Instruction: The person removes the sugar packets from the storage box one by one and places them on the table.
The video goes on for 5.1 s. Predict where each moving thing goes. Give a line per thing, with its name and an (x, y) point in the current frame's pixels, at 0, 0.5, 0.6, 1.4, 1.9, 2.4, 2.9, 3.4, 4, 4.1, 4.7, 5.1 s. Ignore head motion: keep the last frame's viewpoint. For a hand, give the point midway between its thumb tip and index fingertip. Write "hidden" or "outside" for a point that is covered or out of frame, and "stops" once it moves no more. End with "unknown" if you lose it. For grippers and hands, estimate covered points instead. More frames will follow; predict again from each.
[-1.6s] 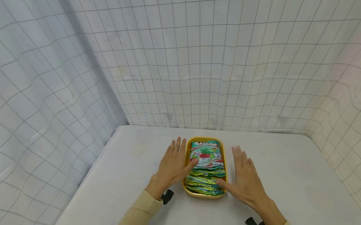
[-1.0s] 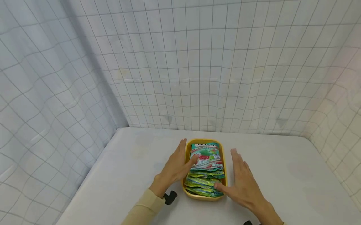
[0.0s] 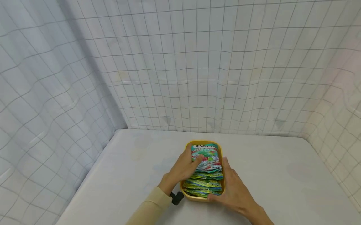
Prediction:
teal Fox's candy packet: (205, 157) (205, 158) (206, 158) (205, 158) (206, 157) (205, 157) (205, 156) (200, 155) (191, 150) (189, 149) (177, 145) (168, 144)
left hand: (193, 148) (193, 152) (194, 153) (197, 153) (195, 150) (196, 151) (194, 151) (188, 150) (178, 146) (176, 145) (164, 142) (154, 142)

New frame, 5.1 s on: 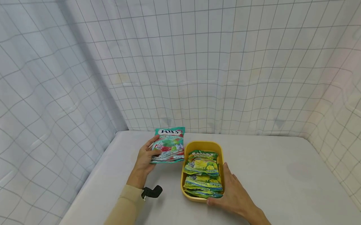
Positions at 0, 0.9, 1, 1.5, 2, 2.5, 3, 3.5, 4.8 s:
teal Fox's candy packet: (169, 145) (169, 155) (169, 156) (171, 157) stops
left hand: (155, 143) (156, 152) (157, 153) (160, 154) (161, 156) (161, 156) (159, 156) (156, 153) (167, 142)

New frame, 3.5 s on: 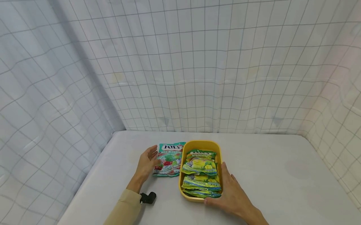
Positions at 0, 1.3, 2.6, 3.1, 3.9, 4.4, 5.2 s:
left hand: (154, 153) (164, 142) (186, 149) (189, 150) (192, 158) (197, 165) (195, 162)

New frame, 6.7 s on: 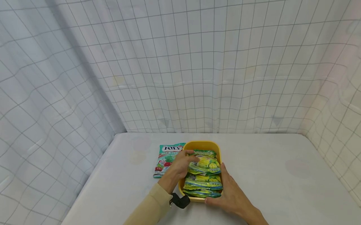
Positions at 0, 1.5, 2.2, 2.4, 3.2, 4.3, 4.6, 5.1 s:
green and yellow Fox's candy packet: (204, 162) (203, 162) (199, 159) (196, 157) (184, 154) (161, 149) (156, 150) (147, 150)
left hand: (191, 155) (195, 158) (190, 156) (188, 156) (175, 152) (151, 148) (146, 148) (138, 149)

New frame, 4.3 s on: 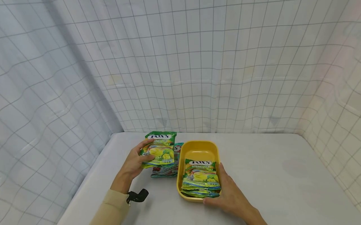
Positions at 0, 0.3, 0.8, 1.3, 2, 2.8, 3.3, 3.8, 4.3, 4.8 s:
green and yellow Fox's candy packet: (159, 149) (154, 150) (144, 149) (139, 151) (138, 156) (141, 157) (143, 158) (144, 157) (142, 158) (139, 163)
left hand: (149, 148) (143, 148) (135, 149) (130, 152) (129, 156) (132, 157) (134, 156) (132, 157) (129, 155) (124, 148)

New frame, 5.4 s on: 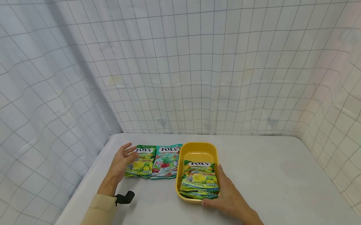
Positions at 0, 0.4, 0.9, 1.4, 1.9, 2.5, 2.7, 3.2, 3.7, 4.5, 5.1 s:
left hand: (129, 147) (135, 145) (144, 143) (152, 142) (160, 144) (169, 148) (173, 151) (178, 156) (182, 159) (187, 166) (188, 166)

